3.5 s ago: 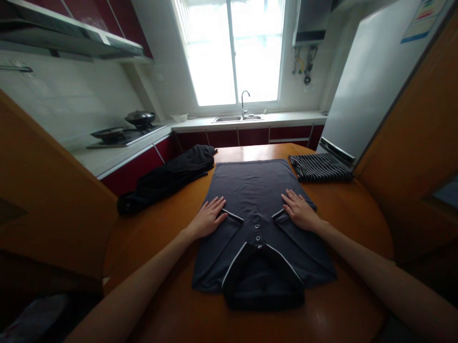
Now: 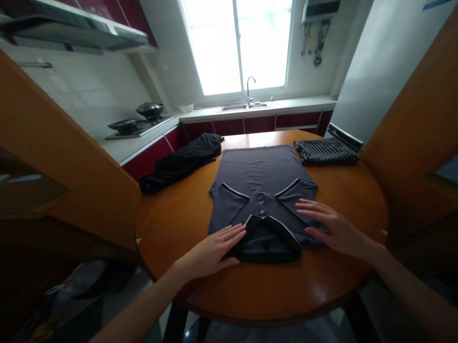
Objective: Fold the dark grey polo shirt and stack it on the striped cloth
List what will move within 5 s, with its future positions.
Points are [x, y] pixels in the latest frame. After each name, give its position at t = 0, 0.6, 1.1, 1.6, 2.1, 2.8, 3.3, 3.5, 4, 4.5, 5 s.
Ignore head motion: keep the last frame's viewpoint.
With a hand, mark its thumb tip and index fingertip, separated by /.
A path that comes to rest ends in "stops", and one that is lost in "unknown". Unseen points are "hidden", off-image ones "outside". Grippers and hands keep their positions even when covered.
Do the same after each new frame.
left hand: [237, 262]/[248, 232] [239, 245]/[248, 238] [241, 221]/[242, 218] [261, 240]/[268, 217] [261, 246]/[264, 218] [209, 236]/[215, 224] [213, 243]/[215, 244] [212, 235]/[212, 242] [213, 229]/[211, 232] [235, 244]/[242, 221] [227, 243]/[232, 219]
right hand: [306, 228]/[295, 211] [295, 242]/[289, 241] [288, 215]/[285, 211] [275, 230]/[265, 213] [280, 245]/[272, 218] [312, 232]/[302, 211] [319, 236]/[309, 226] [318, 232]/[317, 234] [319, 222]/[318, 222] [321, 224]/[311, 210] [317, 233]/[307, 212]

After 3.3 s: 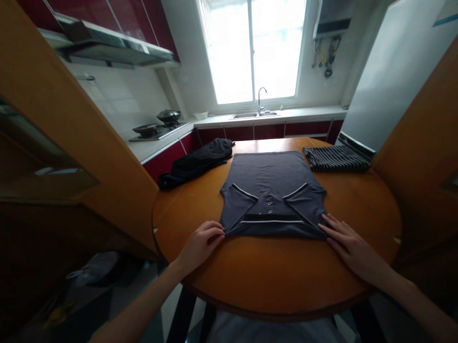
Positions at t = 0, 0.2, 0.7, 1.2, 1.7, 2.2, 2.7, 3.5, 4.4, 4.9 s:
dark grey polo shirt: [271, 191] [271, 192] [271, 191] [270, 190] [270, 190] [271, 192] [270, 192] [271, 191] [271, 204] [273, 206]
left hand: [223, 235]/[225, 238] [223, 228]/[222, 235] [224, 223]/[222, 227] [244, 239]/[251, 217] [236, 238]/[241, 215] [223, 238]/[230, 216] [222, 232]/[240, 227] [224, 229]/[235, 223] [209, 247]/[223, 236] [211, 252]/[222, 251]
right hand: [327, 239]/[317, 228] [325, 233]/[325, 237] [327, 224]/[326, 225] [330, 226]/[320, 212] [325, 235]/[316, 213] [322, 242]/[313, 218] [322, 237]/[304, 230] [329, 234]/[312, 229] [347, 261]/[328, 252] [347, 265]/[330, 257]

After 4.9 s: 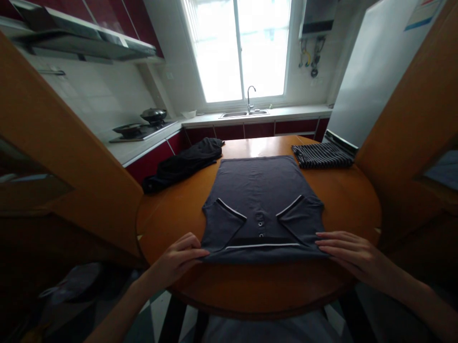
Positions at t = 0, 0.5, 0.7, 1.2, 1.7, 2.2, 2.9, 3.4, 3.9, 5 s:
dark grey polo shirt: [262, 206] [261, 208] [261, 207] [261, 207] [259, 191] [259, 188] [260, 191] [258, 187] [259, 190] [261, 188]
left hand: [199, 257]/[211, 255] [203, 268]/[220, 259] [203, 271]/[220, 265] [200, 254]/[211, 254] [221, 188]/[220, 191] [227, 181]/[223, 188] [252, 185]/[249, 188] [266, 192]/[267, 181] [228, 190]/[226, 183] [236, 183]/[240, 178]
right hand: [334, 258]/[317, 252] [339, 264]/[320, 253] [337, 265]/[319, 258] [344, 252]/[330, 249] [296, 181]/[301, 187] [290, 181]/[294, 185] [291, 179]/[293, 182] [268, 186]/[263, 175] [289, 183]/[290, 176] [285, 175]/[284, 171]

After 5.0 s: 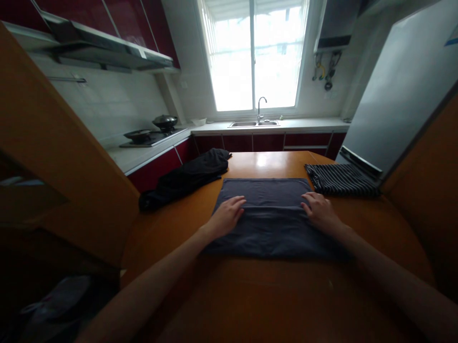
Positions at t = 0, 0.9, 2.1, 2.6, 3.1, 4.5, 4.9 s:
dark grey polo shirt: [272, 216] [271, 217] [271, 217] [271, 219] [269, 219] [263, 236] [263, 233]
left hand: [243, 209]/[248, 202] [260, 265]/[271, 241] [207, 247]/[202, 251] [208, 246]/[209, 236] [201, 250]/[222, 243] [215, 214]/[210, 217] [216, 209]/[212, 213]
right hand: [301, 203]/[299, 197] [277, 255]/[270, 229] [347, 251]/[349, 258] [346, 250]/[344, 249] [344, 258]/[320, 246] [303, 207]/[305, 208] [306, 204]/[307, 205]

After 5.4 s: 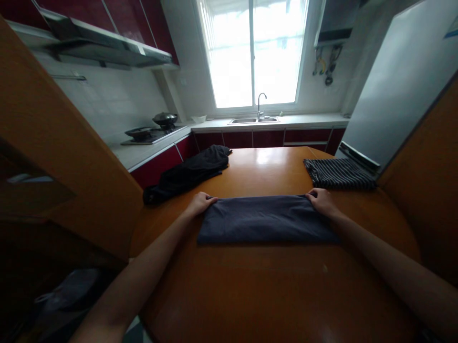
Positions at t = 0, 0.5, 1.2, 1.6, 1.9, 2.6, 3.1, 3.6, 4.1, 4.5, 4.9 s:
dark grey polo shirt: [265, 219] [262, 219] [262, 219] [263, 219] [262, 218] [260, 176] [262, 202] [263, 203] stops
left hand: [219, 199]/[210, 207] [263, 212]/[265, 201] [223, 199]/[219, 199] [222, 205]/[218, 202] [221, 202]/[221, 203] [217, 181]/[218, 181] [224, 199]/[229, 196] [250, 196]/[246, 186] [234, 193]/[229, 184] [256, 215]/[257, 201] [223, 184]/[222, 182]
right hand: [306, 195]/[307, 197] [261, 213]/[260, 200] [302, 196]/[302, 196] [302, 203]/[307, 199] [302, 200]/[303, 201] [307, 175]/[305, 177] [297, 196]/[293, 198] [276, 194]/[281, 185] [298, 190]/[303, 182] [273, 209]/[273, 196] [274, 209]/[274, 197]

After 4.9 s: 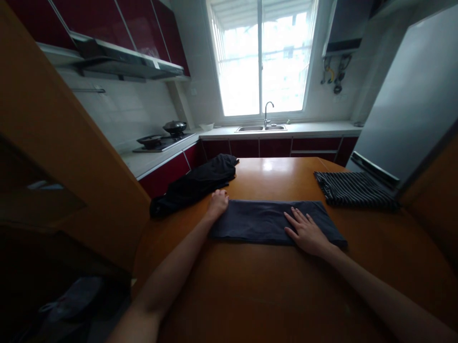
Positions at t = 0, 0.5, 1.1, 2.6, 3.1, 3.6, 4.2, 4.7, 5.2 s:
dark grey polo shirt: [275, 222] [276, 223] [265, 222] [265, 221] [270, 218] [263, 215] [246, 225] [245, 217] [243, 220]
left hand: [230, 197]/[230, 195] [223, 198]/[222, 202] [290, 217]/[289, 204] [295, 225]/[294, 211] [277, 213]/[276, 202] [275, 208]/[273, 197] [228, 196]/[228, 193] [229, 209]/[229, 196] [228, 214]/[227, 201]

